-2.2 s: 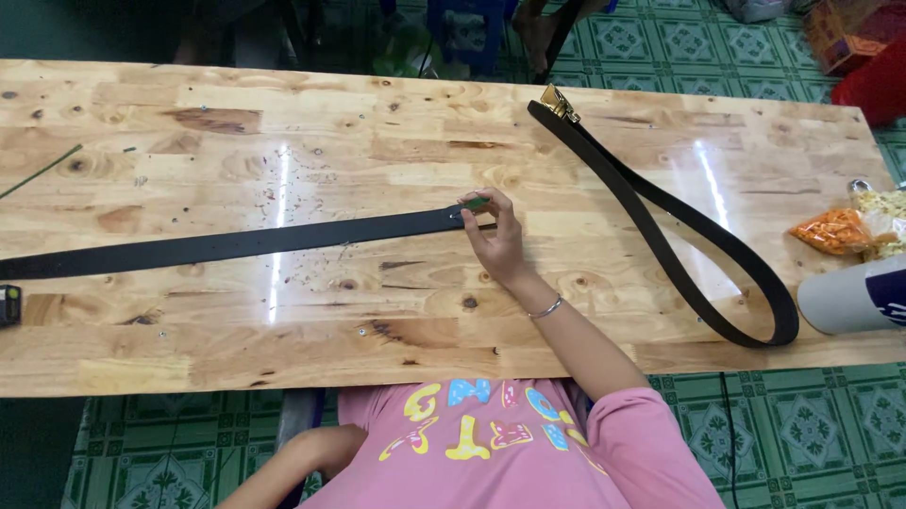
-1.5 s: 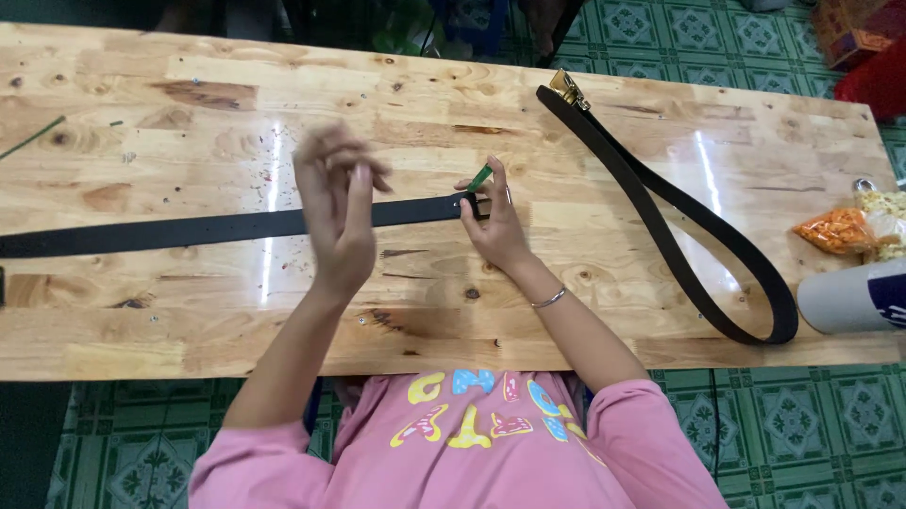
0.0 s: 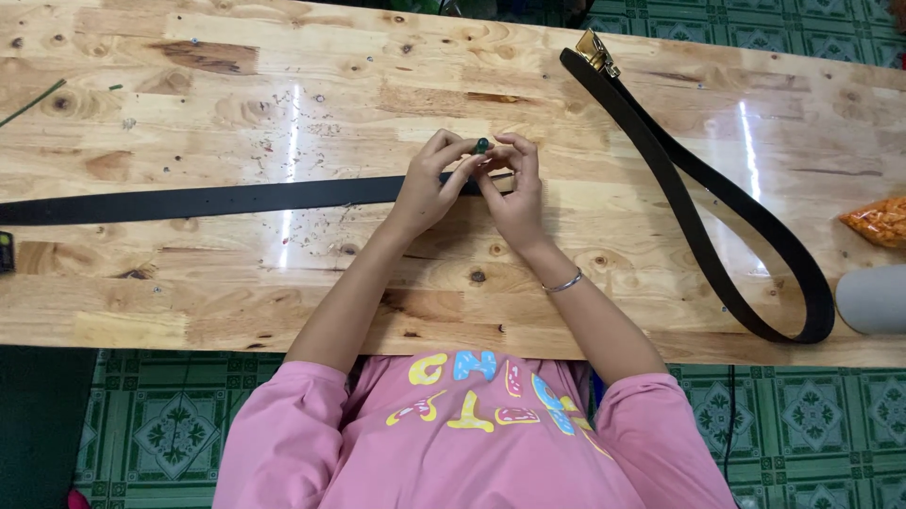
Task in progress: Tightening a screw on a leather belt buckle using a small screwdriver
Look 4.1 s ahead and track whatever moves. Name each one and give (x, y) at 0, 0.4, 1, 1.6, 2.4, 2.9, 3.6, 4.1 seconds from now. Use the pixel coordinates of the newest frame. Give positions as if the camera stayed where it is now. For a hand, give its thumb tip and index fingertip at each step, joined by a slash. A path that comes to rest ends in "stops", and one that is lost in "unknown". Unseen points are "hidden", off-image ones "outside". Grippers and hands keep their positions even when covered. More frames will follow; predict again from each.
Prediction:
small green-handled screwdriver: (480, 147) (480, 147) (477, 147) (479, 148) (478, 148) (481, 148) (499, 158) (517, 157)
black belt with dark metal pin buckle: (262, 198) (260, 197) (261, 194) (262, 194) (259, 193) (252, 197) (252, 198) (244, 199)
left hand: (478, 157)/(485, 143) (477, 157)/(490, 143) (469, 152)/(489, 137) (471, 151)/(493, 134) (468, 153)/(493, 139) (475, 157)/(491, 128) (451, 198)/(444, 171) (454, 198)/(444, 168)
right hand: (474, 167)/(501, 137) (474, 165)/(500, 136) (471, 164)/(495, 136) (469, 163)/(494, 133) (468, 163)/(496, 133) (471, 162)/(494, 127) (479, 165)/(481, 159) (503, 161)/(502, 157)

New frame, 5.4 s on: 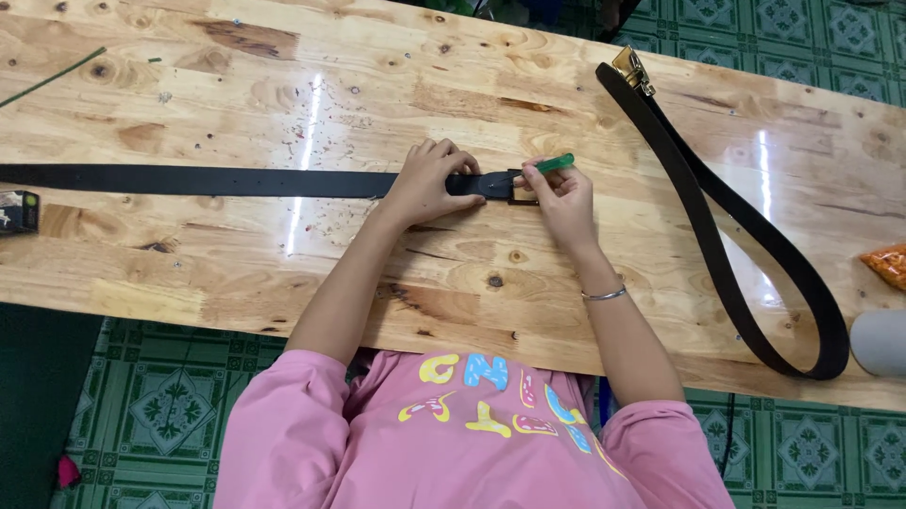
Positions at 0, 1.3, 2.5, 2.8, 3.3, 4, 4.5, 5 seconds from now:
small green-handled screwdriver: (546, 165) (543, 169) (542, 168) (550, 162) (550, 165) (598, 170) hidden hidden
black belt with dark metal pin buckle: (276, 182) (280, 183) (320, 182) (346, 184) (327, 184) (293, 188) (294, 190) (306, 188)
right hand: (526, 168)/(527, 162) (521, 173)/(521, 171) (523, 172)/(524, 169) (530, 166)/(529, 158) (525, 169)/(525, 165) (629, 144)/(606, 164) (736, 242)/(741, 245) outside

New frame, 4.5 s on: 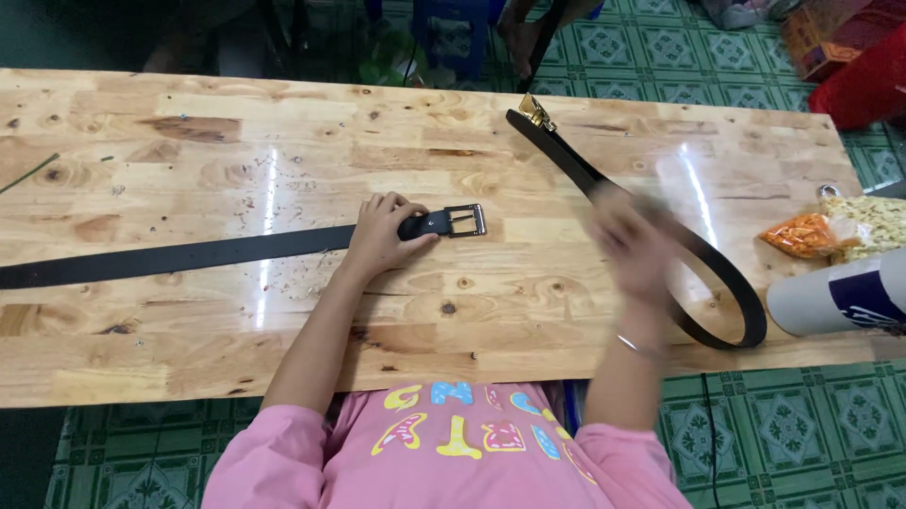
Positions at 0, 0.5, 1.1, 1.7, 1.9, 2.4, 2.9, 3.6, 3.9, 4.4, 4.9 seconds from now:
small green-handled screwdriver: hidden hidden (498, 213) (498, 199) (496, 203) (498, 199) (487, 197) (470, 210) stops
right hand: (654, 236)/(658, 238) outside (494, 183)/(480, 211) (509, 182)/(493, 189) (509, 182)/(494, 189) (510, 183)/(494, 189) (495, 190)/(487, 184) (472, 204)/(466, 203) stops

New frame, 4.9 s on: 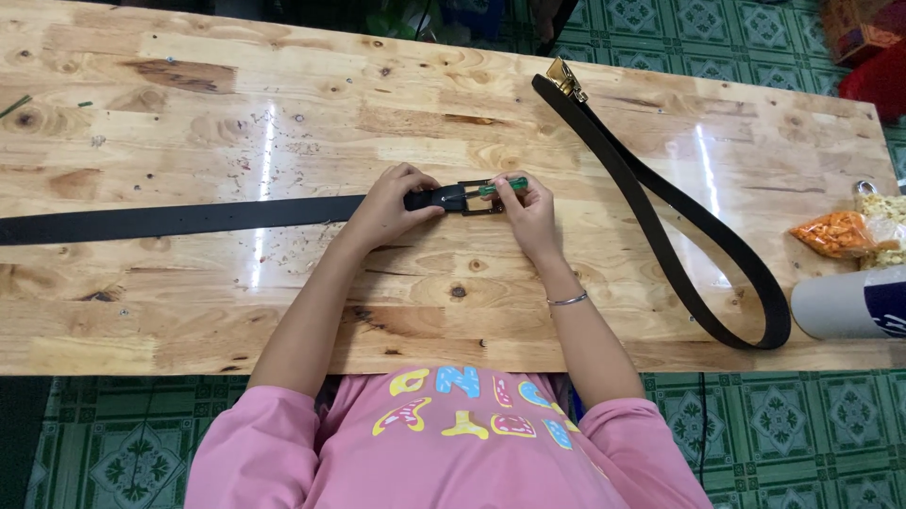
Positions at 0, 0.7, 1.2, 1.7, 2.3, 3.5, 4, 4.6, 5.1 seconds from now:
small green-handled screwdriver: (493, 188) (488, 194) (495, 186) (515, 175) (533, 181) (510, 201) (521, 199) (525, 197) (528, 178)
left hand: (440, 211)/(437, 187) (441, 212)/(437, 186) (442, 210)/(437, 186) (449, 215)/(442, 180) (449, 205)/(446, 186) (469, 216)/(470, 197) (467, 221)/(472, 202) (460, 215)/(461, 206) (460, 215)/(455, 208)
right hand: (495, 181)/(489, 182) (494, 184)/(489, 183) (504, 179)/(498, 178) (530, 166)/(521, 165) (549, 164)/(534, 173) (491, 205)/(506, 207) (502, 205)/(510, 208) (502, 204)/(510, 203) (518, 185)/(518, 183)

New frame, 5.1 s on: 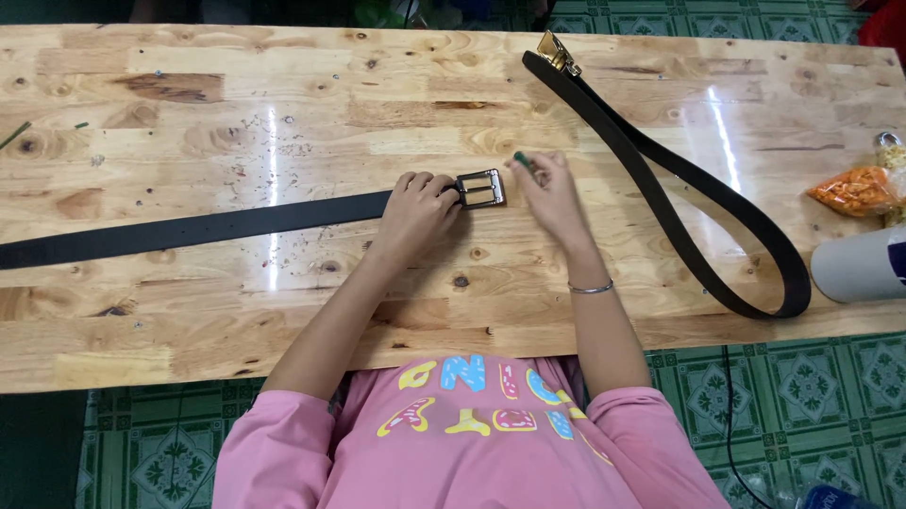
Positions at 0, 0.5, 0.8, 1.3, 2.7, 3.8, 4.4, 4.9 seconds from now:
small green-handled screwdriver: (524, 161) (529, 156) (529, 157) (518, 163) (516, 164) (485, 183) (483, 186) (480, 189)
right hand: (514, 170)/(514, 167) (544, 140)/(530, 143) (544, 139)/(530, 142) (521, 152)/(515, 156) (506, 165)/(506, 164) (487, 181)/(488, 177) (481, 183)/(482, 180) (479, 187)/(480, 182)

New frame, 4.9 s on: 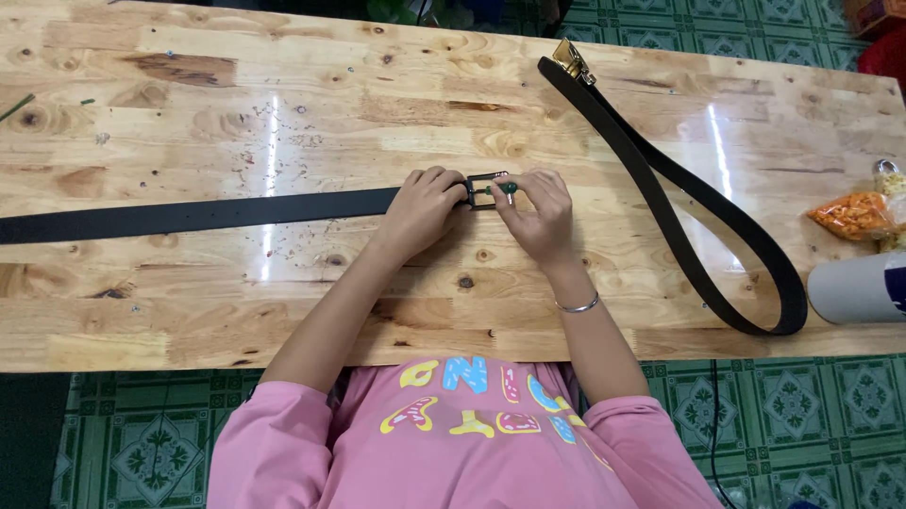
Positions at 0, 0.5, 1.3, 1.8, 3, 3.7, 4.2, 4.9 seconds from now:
small green-handled screwdriver: (495, 189) (488, 235) (485, 233) (479, 231) (478, 231) (480, 228) (483, 223) (496, 221)
left hand: (459, 213)/(461, 200) (475, 212)/(462, 197) (473, 210)/(462, 195) (455, 201)/(456, 192) (468, 201)/(457, 175) (471, 200)/(462, 174) (468, 215)/(457, 138) (469, 204)/(469, 173)
right hand: (494, 187)/(496, 183) (485, 248)/(490, 236) (486, 249)/(482, 238) (486, 247)/(474, 238) (480, 255)/(472, 237) (487, 246)/(473, 234) (482, 245)/(479, 233) (492, 229)/(497, 219)

